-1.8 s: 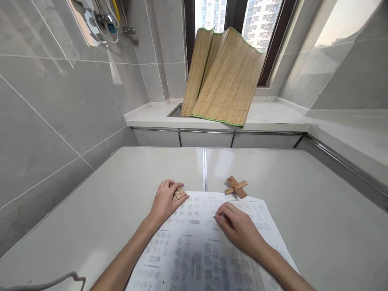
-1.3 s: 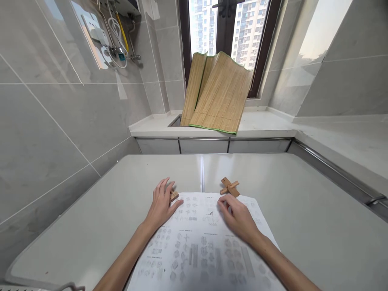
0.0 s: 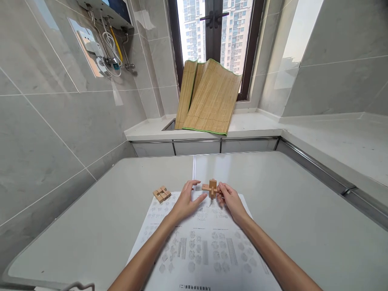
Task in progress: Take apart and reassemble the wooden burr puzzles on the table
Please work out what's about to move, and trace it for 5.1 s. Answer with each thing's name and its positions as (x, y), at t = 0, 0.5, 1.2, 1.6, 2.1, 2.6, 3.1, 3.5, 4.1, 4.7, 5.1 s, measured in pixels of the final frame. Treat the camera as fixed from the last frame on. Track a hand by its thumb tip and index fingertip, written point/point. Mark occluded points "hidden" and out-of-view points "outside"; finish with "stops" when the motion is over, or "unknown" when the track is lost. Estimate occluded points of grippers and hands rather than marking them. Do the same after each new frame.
brown notched puzzle plank marked 1: (212, 189) (196, 202) (197, 208) (197, 209) (205, 205) (211, 199) (207, 201) stops
brown notched puzzle plank marked 2: (213, 188) (200, 199) (201, 206) (202, 207) (198, 208) (187, 199) (190, 200) (200, 213) (204, 219) (209, 216) (215, 211)
brown puzzle plank with closed slot: (213, 192) (200, 204) (200, 210) (201, 211) (202, 213) (191, 196) (194, 197) (202, 204) (199, 199) (201, 203) (199, 204)
left hand: (205, 195)/(202, 183) (204, 217)/(200, 191) (203, 223)/(199, 196) (204, 225)/(198, 196) (204, 226)/(198, 197) (183, 197)/(199, 197) (190, 202)/(200, 195) (197, 223)/(204, 202) (193, 199)/(205, 204) (199, 202)/(204, 208) (198, 199)/(203, 209)
right hand: (219, 182)/(218, 193) (207, 193)/(207, 204) (202, 197)/(202, 202) (203, 198)/(203, 203) (208, 194)/(208, 198) (208, 199)/(212, 202) (208, 203)/(205, 193) (206, 212)/(198, 203) (207, 209)/(200, 203) (203, 210)/(199, 205) (203, 211)/(205, 205)

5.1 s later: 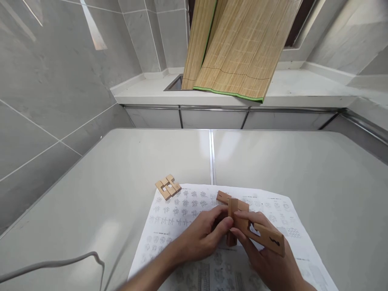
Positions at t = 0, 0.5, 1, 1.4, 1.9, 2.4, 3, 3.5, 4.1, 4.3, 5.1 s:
brown notched puzzle plank marked 1: (233, 201) (233, 201) (233, 201) (233, 201) (230, 217) (224, 249) (160, 234) (156, 235) stops
brown notched puzzle plank marked 2: (261, 234) (265, 211) (250, 190) (238, 196) (234, 210) (226, 242) (161, 226) (158, 224) stops
brown puzzle plank with closed slot: (232, 221) (223, 205) (223, 213) (227, 231) (235, 253) outside (154, 274) (145, 275) stops
left hand: (235, 219)/(239, 229) (223, 206)/(225, 213) (221, 212)/(223, 211) (227, 223)/(224, 219) (237, 242)/(231, 216) (232, 286)/(225, 240) (164, 255)/(156, 218) (128, 239)/(140, 241) (137, 242)/(140, 239) (135, 238)/(138, 232) (167, 234)/(160, 202)
right hand: (237, 228)/(237, 216) (255, 213)/(245, 215) (252, 195)/(243, 188) (248, 197)/(239, 195) (241, 206)/(230, 202) (287, 260)/(271, 237) outside/(288, 277) outside/(304, 285) outside/(308, 284) outside/(307, 282) outside/(304, 276)

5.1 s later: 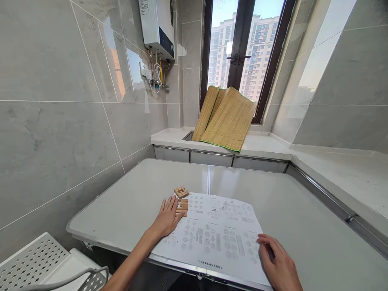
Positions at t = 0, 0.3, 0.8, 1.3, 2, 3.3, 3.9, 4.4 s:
light wooden burr puzzle: (181, 192) (181, 192) (183, 191) (182, 188) (218, 236) (216, 235) (214, 237) (213, 241)
left hand: (183, 213)/(179, 198) (178, 214)/(178, 197) (189, 195)/(184, 184) (187, 193)/(185, 183) (226, 254)/(228, 228) (212, 252)/(208, 225) (213, 252)/(209, 228) (215, 262)/(213, 232)
right hand: (263, 246)/(259, 243) (262, 246)/(259, 245) (261, 247)/(258, 245) (261, 246)/(258, 245) (262, 246)/(258, 244) (228, 242)/(230, 237) (225, 243)/(224, 235) (219, 246)/(217, 239)

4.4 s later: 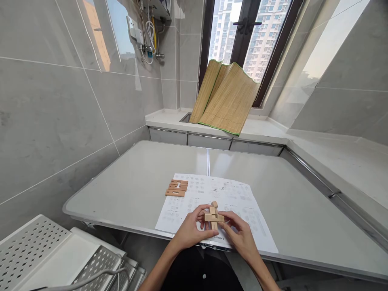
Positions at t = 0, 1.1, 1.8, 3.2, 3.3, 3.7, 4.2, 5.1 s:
light wooden burr puzzle: (213, 217) (213, 219) (209, 209) (211, 215) (211, 216) (211, 215) (214, 217) (245, 184)
left hand: (219, 234)/(214, 209) (221, 241)/(216, 213) (215, 220)/(206, 201) (215, 226)/(212, 205) (216, 227)/(212, 205) (215, 228)/(213, 206) (215, 230)/(217, 206) (211, 225)/(213, 207)
right hand: (221, 221)/(218, 215) (221, 221)/(218, 215) (218, 215)/(217, 212) (221, 222)/(214, 214) (220, 222)/(214, 214) (222, 217)/(217, 208) (222, 216)/(216, 221) (248, 183)/(249, 192)

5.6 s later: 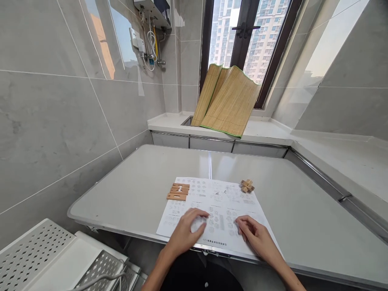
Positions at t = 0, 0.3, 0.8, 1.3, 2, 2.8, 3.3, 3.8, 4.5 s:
brown notched puzzle plank marked 1: (179, 192) (182, 193) (187, 198) (216, 217) (213, 214) (213, 214) (213, 214) (213, 214) hidden
brown notched puzzle plank marked 2: (181, 187) (184, 187) (188, 193) (214, 208) (209, 202) (222, 218) (221, 217) stops
brown puzzle plank with closed slot: (177, 197) (179, 198) (184, 205) (213, 226) (219, 227) (231, 210) (229, 210) (223, 210) (216, 217)
left hand: (203, 222)/(208, 216) (185, 202)/(182, 186) (189, 208)/(185, 192) (213, 213)/(209, 205) (202, 205)/(199, 209) (220, 221)/(222, 225) (218, 220)/(221, 223) (217, 221)/(220, 224) (220, 223)/(222, 230)
right hand: (238, 221)/(236, 226) (239, 221)/(237, 227) (240, 221)/(238, 227) (234, 226)/(232, 227) (225, 229)/(225, 232) (235, 221)/(231, 212) (236, 224)/(230, 209) (233, 227)/(226, 208) (226, 230)/(220, 213)

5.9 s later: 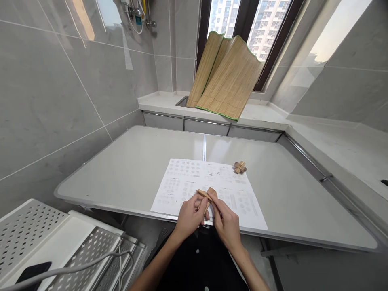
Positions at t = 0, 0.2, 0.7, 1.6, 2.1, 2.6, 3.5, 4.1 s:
brown notched puzzle plank marked 1: hidden hidden hidden hidden hidden (213, 191) (232, 180) (227, 187)
brown notched puzzle plank marked 2: (209, 196) (206, 199) (208, 197) (206, 197) (194, 192) (194, 190) (207, 192) (213, 194)
brown puzzle plank with closed slot: (206, 195) (206, 193) (205, 196) (205, 196) (196, 189) (194, 188) (207, 183) (218, 192)
left hand: (209, 199)/(209, 206) (209, 199)/(208, 208) (208, 199)/(208, 207) (207, 199)/(206, 207) (195, 190)/(197, 197) (193, 189)/(196, 195) (208, 187)/(211, 194) (214, 195)/(215, 205)
right hand: (216, 206)/(208, 193) (217, 205)/(210, 191) (215, 206)/(207, 191) (212, 207)/(209, 191) (209, 199)/(207, 191) (212, 193)/(212, 196) (227, 185)/(221, 186) (224, 192)/(218, 191)

